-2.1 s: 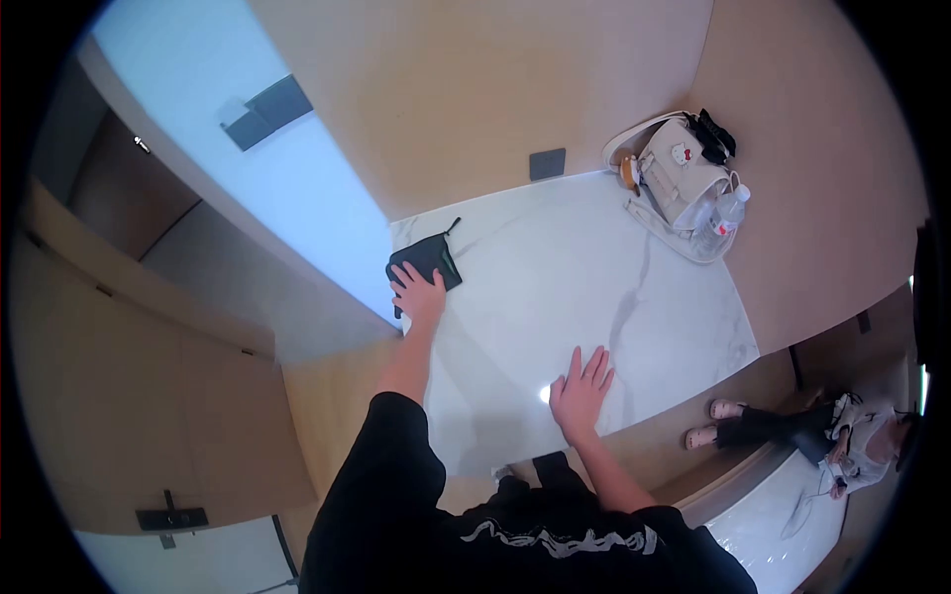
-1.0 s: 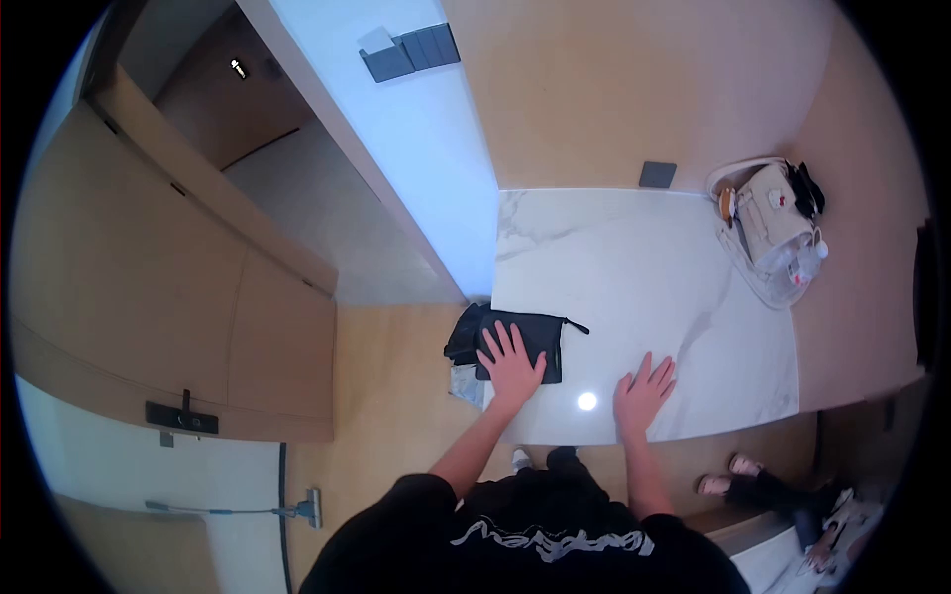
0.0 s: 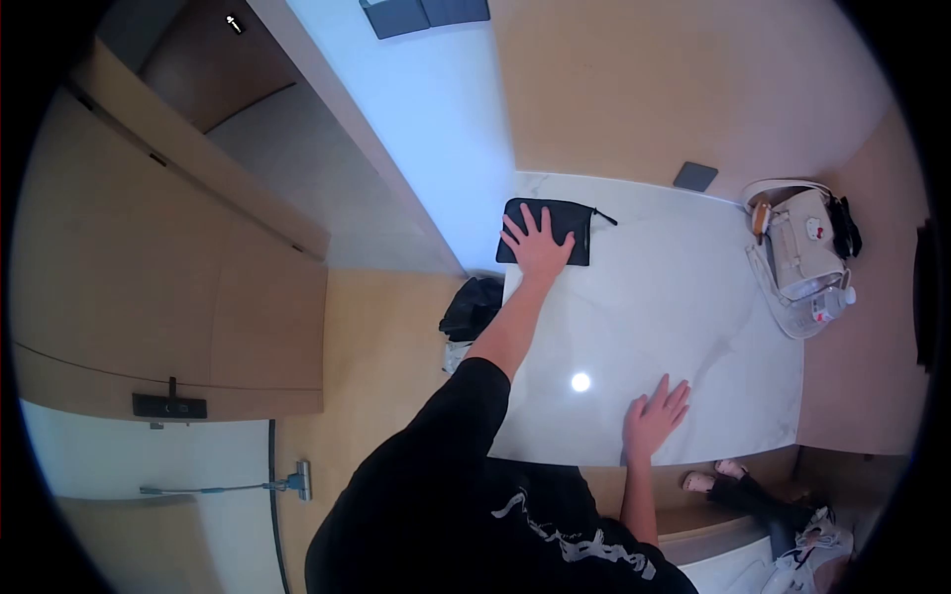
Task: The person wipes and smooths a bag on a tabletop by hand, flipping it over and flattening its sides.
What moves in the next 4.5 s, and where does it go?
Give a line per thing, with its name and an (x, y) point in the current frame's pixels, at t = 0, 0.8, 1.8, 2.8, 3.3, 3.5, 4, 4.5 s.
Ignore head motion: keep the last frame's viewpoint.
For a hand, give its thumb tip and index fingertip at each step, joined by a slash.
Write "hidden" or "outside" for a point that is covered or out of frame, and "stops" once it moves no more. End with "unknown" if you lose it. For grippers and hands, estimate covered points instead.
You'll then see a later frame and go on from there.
dark gray and green folded cloth: (545, 233) (545, 232) (550, 423) (601, 205) (626, 303) (620, 388) (620, 392) (646, 334)
left hand: (570, 235)/(543, 207) (561, 242)/(542, 209) (566, 450)/(569, 415) (627, 209)/(605, 184) (647, 324)/(640, 287) (637, 415)/(637, 377) (613, 414)/(623, 383) (647, 356)/(646, 322)
right hand: (646, 400)/(670, 377) (644, 398)/(669, 378) (642, 399)/(664, 378) (686, 374)/(704, 353) (685, 369)/(703, 350) (688, 390)/(700, 374) (617, 425)/(639, 403) (654, 365)/(671, 341)

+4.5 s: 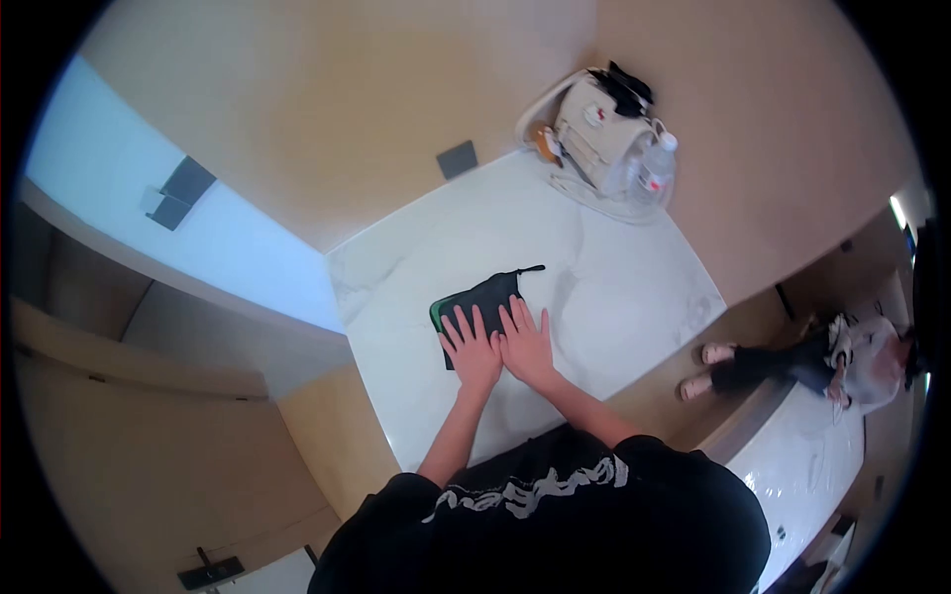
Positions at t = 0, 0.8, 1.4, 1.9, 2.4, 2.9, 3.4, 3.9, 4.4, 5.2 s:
dark gray and green folded cloth: (478, 318) (424, 227) (461, 291) (478, 322) (520, 360) (532, 373) (530, 370) (527, 366) (519, 370) (520, 361)
left hand: (494, 333)/(473, 308) (438, 238)/(417, 221) (471, 301)/(454, 275) unknown
right hand: (502, 338)/(504, 309) (438, 237)/(440, 216) (477, 326)/(486, 293) (502, 355)/(509, 316) (547, 395)/(551, 358) (567, 384)/(564, 377) (566, 363)/(563, 361) (559, 360)/(569, 346) (564, 357)/(567, 342) (546, 368)/(542, 349)

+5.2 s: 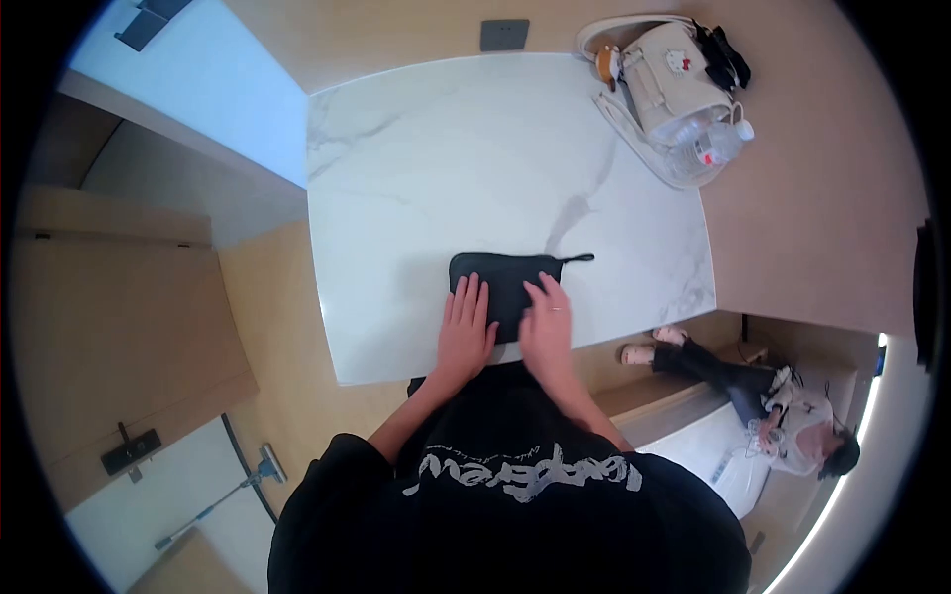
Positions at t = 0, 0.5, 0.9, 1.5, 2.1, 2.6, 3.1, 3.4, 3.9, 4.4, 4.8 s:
dark gray and green folded cloth: (505, 296) (493, 161) (483, 87) (532, 252) (547, 303) (538, 146) (534, 80) (545, 127) (588, 298) (598, 219) (569, 98)
left hand: (494, 325)/(480, 285) (464, 223)/(438, 192) (472, 223)/(442, 193) (473, 226)/(449, 199) (481, 240)/(457, 207) (484, 242)/(456, 208) (482, 239)/(456, 205) stops
right hand: (534, 314)/(537, 290) (473, 161)/(490, 129) (460, 83)/(483, 61) (514, 254)/(533, 222) (513, 296)/(557, 270) (504, 142)/(543, 117) (506, 70)/(547, 58) (514, 122)/(548, 99) (561, 305)/(594, 272) (573, 217)/(606, 188) (546, 92)/(573, 73)

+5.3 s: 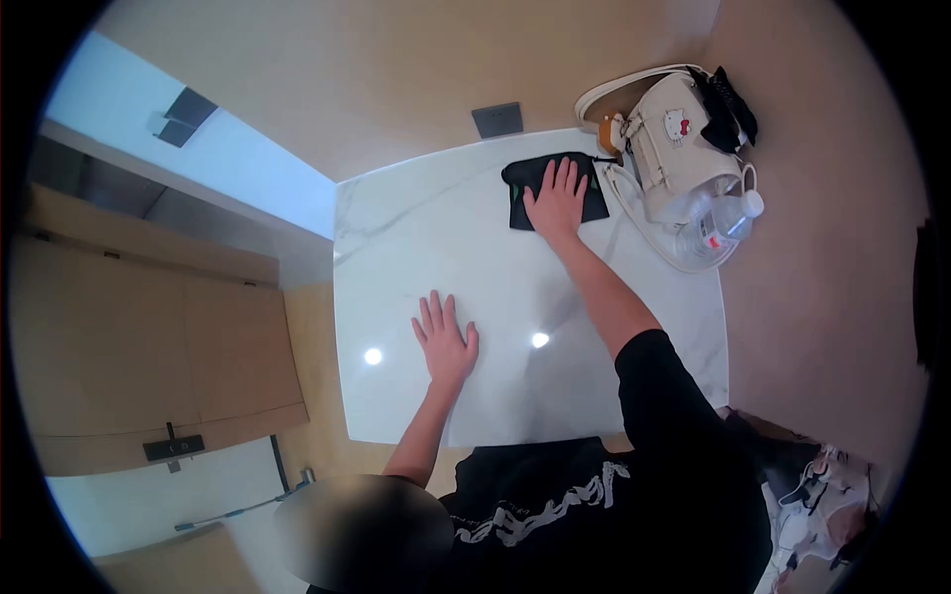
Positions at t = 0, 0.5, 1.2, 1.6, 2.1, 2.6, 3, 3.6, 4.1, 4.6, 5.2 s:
dark gray and green folded cloth: (556, 192) (542, 372) (587, 411) (625, 379) (565, 210) (583, 341) (573, 330) (522, 167) (517, 308) (508, 411) (492, 243)
left hand: (470, 327)/(448, 298) (467, 331)/(446, 304) (453, 396)/(444, 369) (452, 395)/(443, 367) (450, 394)/(443, 364) (453, 385)/(447, 358) (444, 372)/(419, 349) (445, 372)/(418, 348) (450, 376)/(418, 353) (426, 397)/(417, 375) (425, 399)/(417, 373)
right hand: (529, 189)/(556, 161) (520, 371)/(542, 344) (564, 406)/(610, 393) (596, 369)/(640, 350) (530, 205)/(565, 177) (557, 354)/(572, 316) (541, 340)/(568, 300) (495, 165)/(519, 139) (492, 308)/(512, 279) (483, 426)/(503, 404) (457, 243)/(491, 207)

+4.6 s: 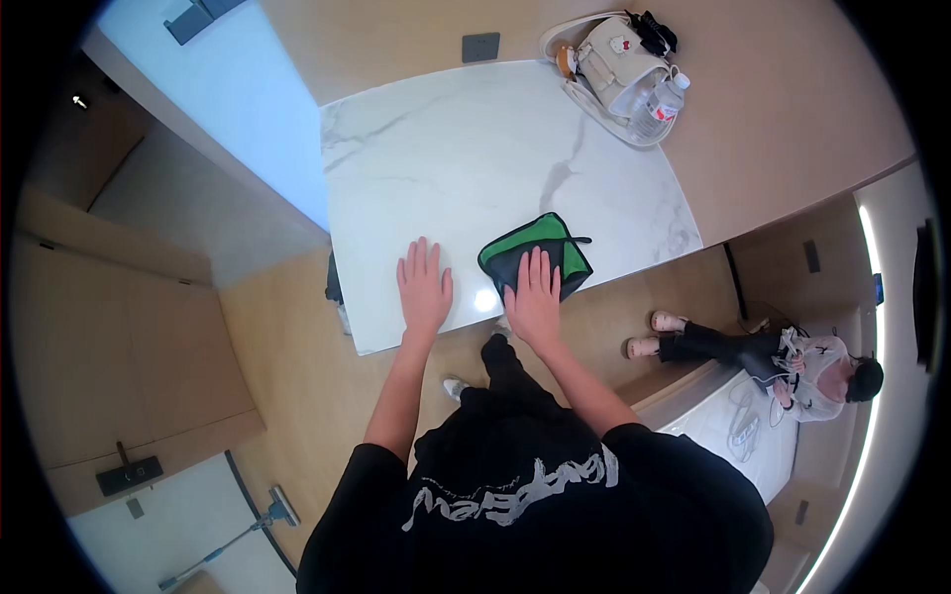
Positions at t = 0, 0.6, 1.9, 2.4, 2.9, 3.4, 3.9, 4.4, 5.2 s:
dark gray and green folded cloth: (535, 261) (485, 133) (520, 275) (487, 228) (435, 100) (444, 150) (472, 287) (466, 281) (455, 227)
left hand: (446, 272)/(435, 246) (447, 270)/(436, 244) (443, 278)/(438, 252) (395, 274)/(371, 251) (399, 273)/(370, 247) (400, 272)/(373, 249) (416, 298)/(405, 280) (458, 340)/(448, 307) (481, 230)/(462, 200)
right hand: (511, 288)/(529, 255) (452, 136)/(481, 106) (498, 301)/(507, 263) (459, 242)/(470, 202) (405, 101)/(427, 77) (422, 160)/(430, 131) (450, 310)/(458, 271) (456, 289)/(457, 254) (560, 221)/(566, 201)

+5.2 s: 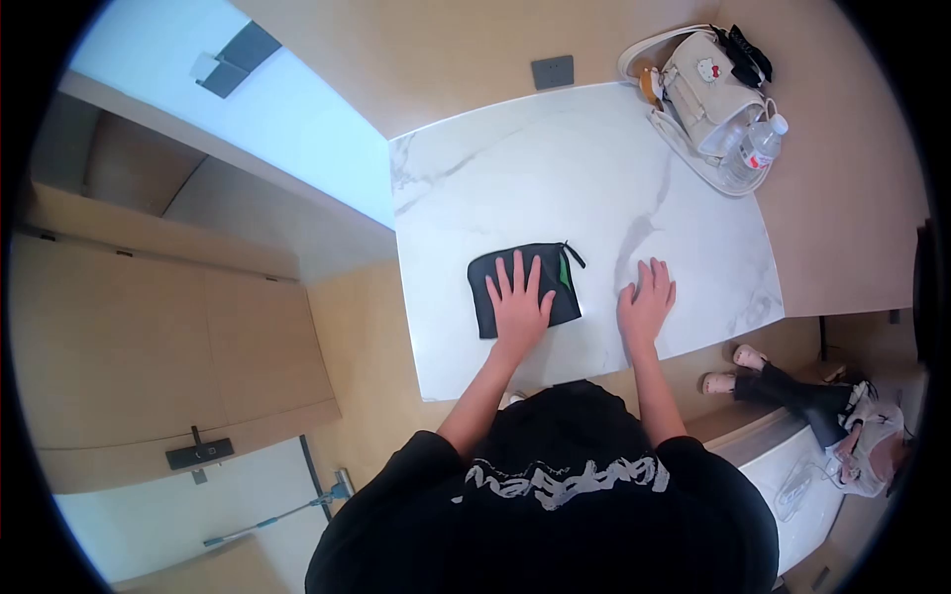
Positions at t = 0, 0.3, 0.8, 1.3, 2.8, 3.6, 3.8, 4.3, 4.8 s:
dark gray and green folded cloth: (523, 290) (510, 246) (468, 156) (475, 154) (508, 255) (466, 137) (467, 137) (474, 188) (476, 313)
left hand: (550, 294)/(532, 261) (525, 244)/(501, 215) (485, 143)/(446, 139) (494, 146)/(460, 134) (532, 263)/(505, 229) (488, 126)/(455, 117) (489, 130)/(456, 119) (499, 210)/(472, 188) (503, 348)/(477, 319)
right hand: (634, 287)/(642, 265) (632, 286)/(646, 260) (625, 286)/(646, 256) (623, 284)/(645, 257) (666, 310)/(677, 273) (633, 292)/(657, 261) (629, 293)/(658, 264) (630, 286)/(658, 265) (647, 282)/(659, 262)

